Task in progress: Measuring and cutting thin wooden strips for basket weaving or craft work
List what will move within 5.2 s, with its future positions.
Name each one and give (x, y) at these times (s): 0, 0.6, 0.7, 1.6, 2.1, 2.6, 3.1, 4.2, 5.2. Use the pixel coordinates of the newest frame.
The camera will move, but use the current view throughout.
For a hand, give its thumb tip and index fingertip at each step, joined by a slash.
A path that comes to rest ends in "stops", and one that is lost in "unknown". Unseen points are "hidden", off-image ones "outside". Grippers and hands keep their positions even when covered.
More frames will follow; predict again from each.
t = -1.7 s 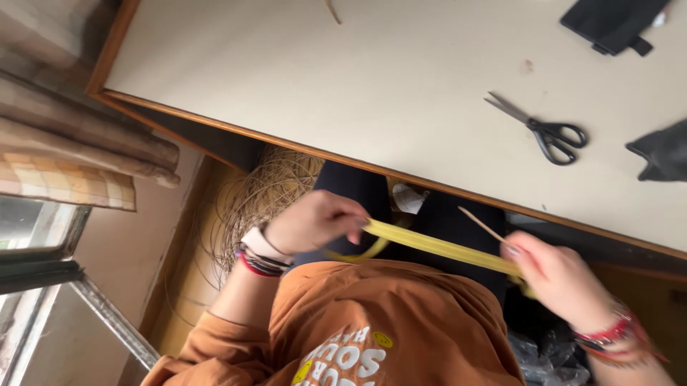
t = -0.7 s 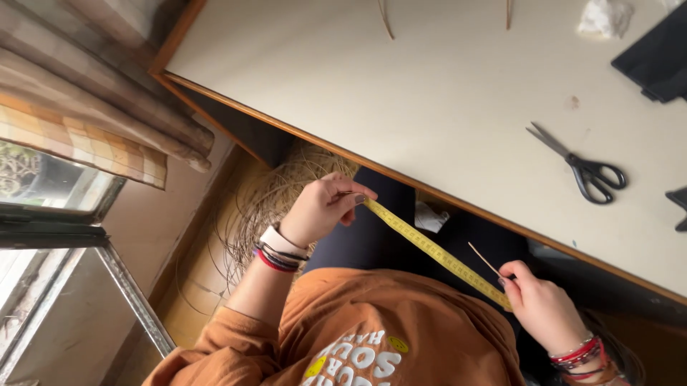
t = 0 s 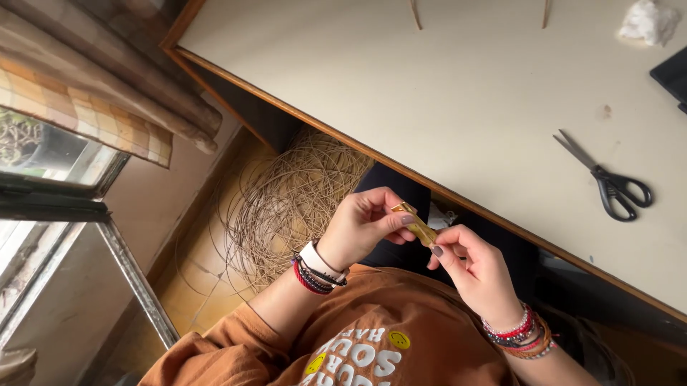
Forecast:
yellow measuring tape: (421, 228) (404, 247) (407, 252) (474, 296) (532, 339) (544, 345) (551, 351) (476, 235) (494, 264)
thin wooden weaving strip: (425, 236) (408, 253) (411, 260) (476, 290) (544, 331) (540, 359) outside outside outside
left hand: (410, 218)/(403, 220) (320, 171)/(302, 151) (346, 173)/(337, 142) (370, 235)/(370, 237) (542, 330)/(532, 332) (529, 332)/(519, 336) (548, 340)/(541, 339) (569, 383)/(570, 373) (513, 365)/(503, 358)
right hand: (437, 250)/(437, 252) (501, 305)/(490, 312) (482, 296)/(469, 298) (604, 369)/(580, 366) (552, 344)/(552, 360) (580, 382)/outside (592, 375)/(582, 378) outside outside

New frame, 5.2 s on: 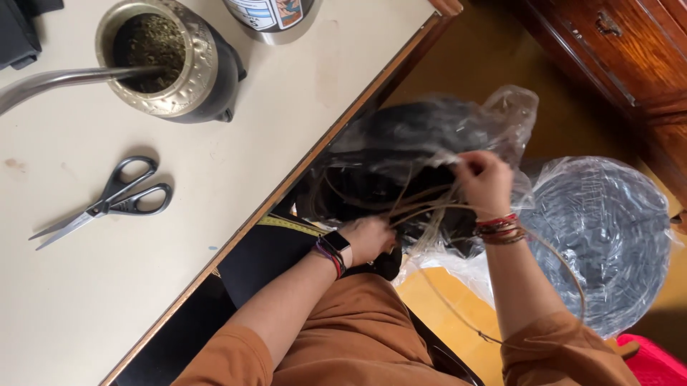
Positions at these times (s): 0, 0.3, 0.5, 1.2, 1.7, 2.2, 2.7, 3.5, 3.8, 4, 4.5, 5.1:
yellow measuring tape: (288, 224) (294, 231) (293, 237) (186, 358) outside outside outside outside outside outside outside outside
thin wooden weaving strip: (440, 207) (431, 219) (425, 237) (259, 293) (187, 371) (185, 318) (213, 376) outside outside (240, 380) (232, 385) (241, 359)
left hand: (390, 238)/(382, 245) (400, 262)/(385, 265) (400, 268)/(385, 261) (240, 305)/(235, 313) outside/(176, 384) (143, 365)/(138, 359) outside outside outside outside outside outside
right hand: (458, 164)/(458, 158) (461, 159)/(460, 145) (408, 205)/(390, 196) (396, 239)/(387, 232) (202, 356)/(169, 346) (197, 322)/(195, 315) (232, 344)/(239, 345) (294, 334)/(307, 343) (253, 379)/outside (260, 355)/(257, 366) (267, 355)/(262, 361) (275, 329)/(269, 333)

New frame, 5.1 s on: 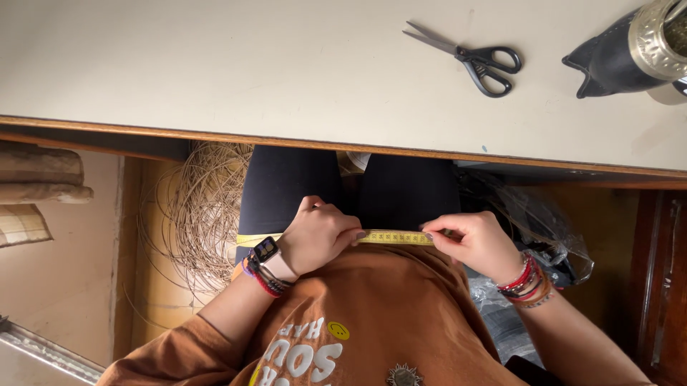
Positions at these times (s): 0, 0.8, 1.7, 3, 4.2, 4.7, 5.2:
yellow measuring tape: (389, 237) (298, 246) stops
thin wooden weaving strip: (389, 229) (421, 224) (351, 206) (404, 212) (396, 204) (364, 171) (355, 153)
left hand: (361, 231)/(353, 239) (418, 224)/(417, 228) (234, 163)/(242, 168) (314, 219)/(315, 219) (399, 228)/(401, 168) (354, 178)/(378, 168) (342, 138)/(370, 162)
right hand: (436, 235)/(426, 234) (431, 228)/(426, 229) (455, 221)/(442, 231) (507, 227)/(492, 236) (416, 199)/(399, 202) (385, 178)/(381, 184) (378, 189)/(369, 187)

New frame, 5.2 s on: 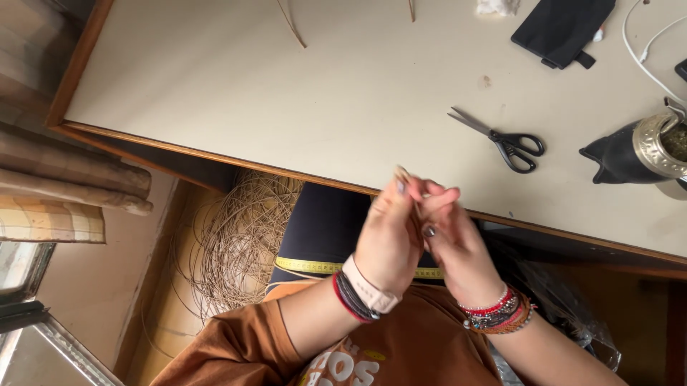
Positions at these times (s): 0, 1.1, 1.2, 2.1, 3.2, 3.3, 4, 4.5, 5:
thin wooden weaving strip: (410, 193) (421, 228) (406, 218) (337, 246) (372, 216) (365, 221) (414, 230) (425, 262) (415, 248)
left hand: (403, 179)/(424, 199) (344, 232)/(355, 224) (312, 207)/(308, 205) (448, 268)/(447, 210) (250, 132)/(245, 146) (236, 152)/(243, 163) (344, 235)/(354, 225) (410, 268)/(403, 267) (406, 281)/(413, 209)
right hand: (423, 226)/(415, 224) (516, 255)/(502, 239) (544, 251)/(558, 270) (438, 254)/(446, 260) (471, 258)/(452, 245) (487, 260)/(485, 277) (509, 257)/(507, 254) (445, 269)/(457, 276) (460, 266)/(477, 270)

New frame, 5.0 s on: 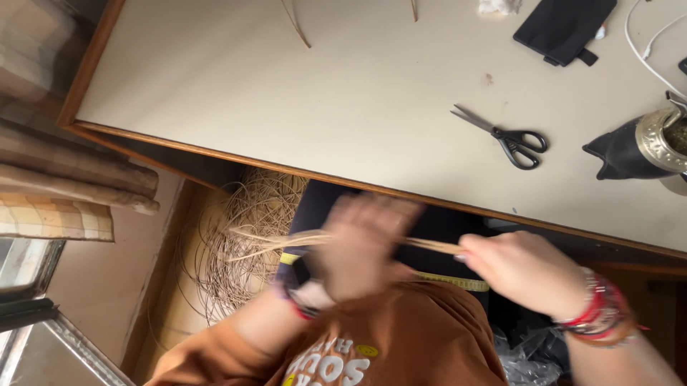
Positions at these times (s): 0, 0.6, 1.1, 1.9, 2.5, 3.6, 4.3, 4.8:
thin wooden weaving strip: (419, 243) (432, 203) (377, 187) (418, 243) (418, 244) (399, 203) (399, 218) (389, 208)
black-handled scissors: (501, 134) (501, 134) (501, 134) (501, 134) (501, 134) (498, 142) (424, 228) (459, 178)
left hand: (410, 276)/(417, 204) (439, 219)/(458, 205) (298, 109)/(307, 119) (399, 272)/(394, 249) (400, 261)/(397, 251) (394, 211)/(392, 227) (394, 224)/(390, 243) (386, 217)/(385, 243)
right hand: (464, 261)/(481, 265) (453, 196)/(433, 186) (436, 233)/(424, 256) (455, 259)/(472, 267) (451, 253)/(463, 261) (522, 159)/(514, 135) (426, 254)/(410, 247) (452, 206)/(467, 179)

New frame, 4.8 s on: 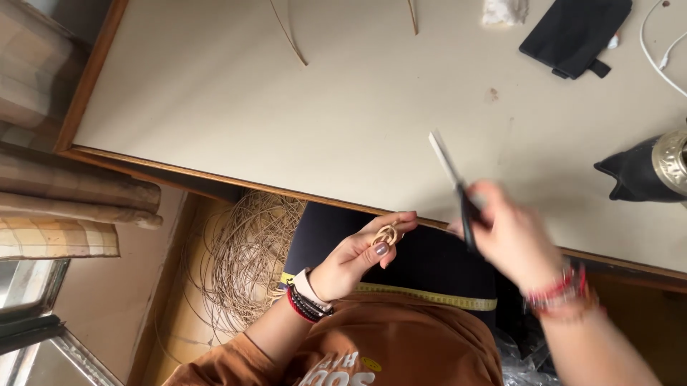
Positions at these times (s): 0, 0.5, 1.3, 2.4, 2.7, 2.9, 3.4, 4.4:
thin wooden weaving strip: (386, 236) (377, 233) (172, 278) (376, 242) (388, 241) (340, 265) (394, 247) (401, 220)
black-handled scissors: (462, 196) (465, 151) stops
left hand: (382, 247)/(382, 271) (377, 238)/(382, 258) (242, 233)/(245, 225) (333, 224)/(351, 227) (292, 210)/(244, 181) (443, 307)/(438, 239) (339, 249)/(340, 210) (418, 275)/(417, 271)
right hand: (455, 225)/(470, 196) (415, 222)/(403, 227) (309, 229)/(297, 233) (442, 271)/(422, 275) (500, 282)/(490, 292) (447, 292)/(452, 302) (542, 283)/(531, 288) (508, 259)/(498, 269)

